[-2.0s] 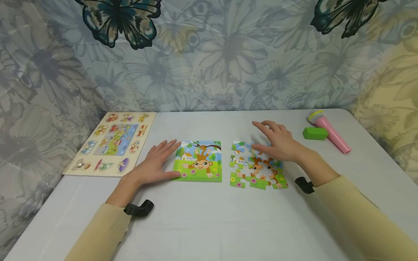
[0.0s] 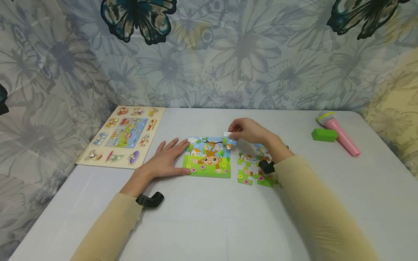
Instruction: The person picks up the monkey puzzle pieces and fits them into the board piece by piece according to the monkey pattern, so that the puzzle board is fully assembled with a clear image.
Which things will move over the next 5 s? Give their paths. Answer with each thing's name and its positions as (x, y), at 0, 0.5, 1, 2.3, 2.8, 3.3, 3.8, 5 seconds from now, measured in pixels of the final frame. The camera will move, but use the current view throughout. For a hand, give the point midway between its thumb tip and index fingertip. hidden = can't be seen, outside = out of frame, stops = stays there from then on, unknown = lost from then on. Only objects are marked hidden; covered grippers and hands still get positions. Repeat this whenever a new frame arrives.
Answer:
puzzle corner piece with white cloud: (230, 141) (201, 143) (195, 144) stops
right hand: (236, 136) (209, 139) (204, 140) (203, 146) (209, 142) (236, 138) (261, 144) (273, 141)

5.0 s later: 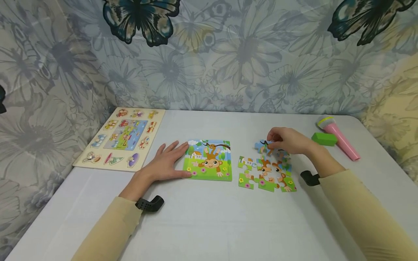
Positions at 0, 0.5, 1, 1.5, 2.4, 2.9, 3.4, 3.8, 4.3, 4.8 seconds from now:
puzzle piece with branch and monkey tail: (265, 146) (240, 142) (211, 146) stops
right hand: (274, 145) (250, 139) (221, 143) (218, 143) (216, 149) (213, 150) (213, 150) (217, 150) (242, 143) (267, 146)

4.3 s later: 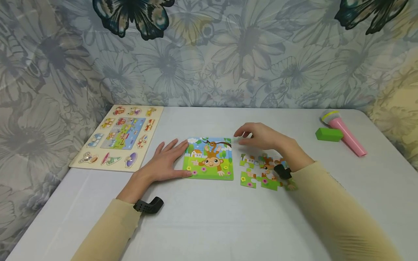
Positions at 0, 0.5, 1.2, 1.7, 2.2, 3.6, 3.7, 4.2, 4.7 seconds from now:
puzzle corner piece with branch and sky: hidden hidden (285, 149) (287, 148) (286, 144) (221, 142) stops
right hand: (243, 140) (270, 143) (289, 149) (290, 149) (289, 143) (227, 141) (227, 142) (227, 143) (225, 146)

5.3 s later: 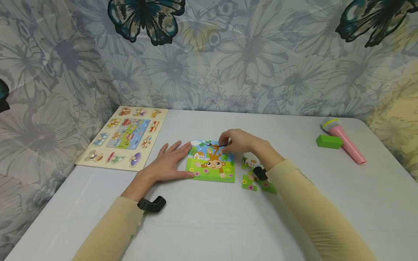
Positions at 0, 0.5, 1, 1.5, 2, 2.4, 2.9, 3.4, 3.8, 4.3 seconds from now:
puzzle piece with little house: (248, 164) (248, 164) (248, 164) (249, 164) (248, 164) (245, 161) (224, 153) (204, 155) (199, 156) (197, 158)
right hand: (227, 149) (239, 148) (255, 161) (257, 166) (257, 162) (254, 157) (233, 149) (214, 150) (209, 150) (207, 151)

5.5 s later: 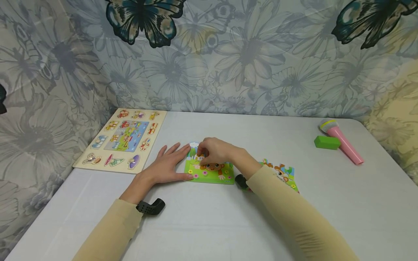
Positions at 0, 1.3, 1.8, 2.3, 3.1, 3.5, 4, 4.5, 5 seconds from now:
right hand: (205, 161) (204, 162) (204, 163) (211, 160) (238, 153) (252, 156) (269, 162) (269, 168) (270, 167)

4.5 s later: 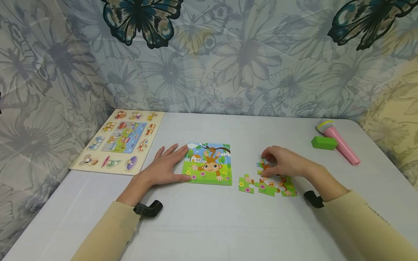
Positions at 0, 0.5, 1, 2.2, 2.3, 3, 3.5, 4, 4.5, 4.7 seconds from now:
puzzle piece with monkey face: (264, 169) (264, 168) (263, 166) (212, 158) (210, 160) stops
right hand: (267, 168) (268, 167) (268, 158) (219, 150) (217, 151) (213, 157) (212, 160) (211, 161) (222, 158) (232, 157)

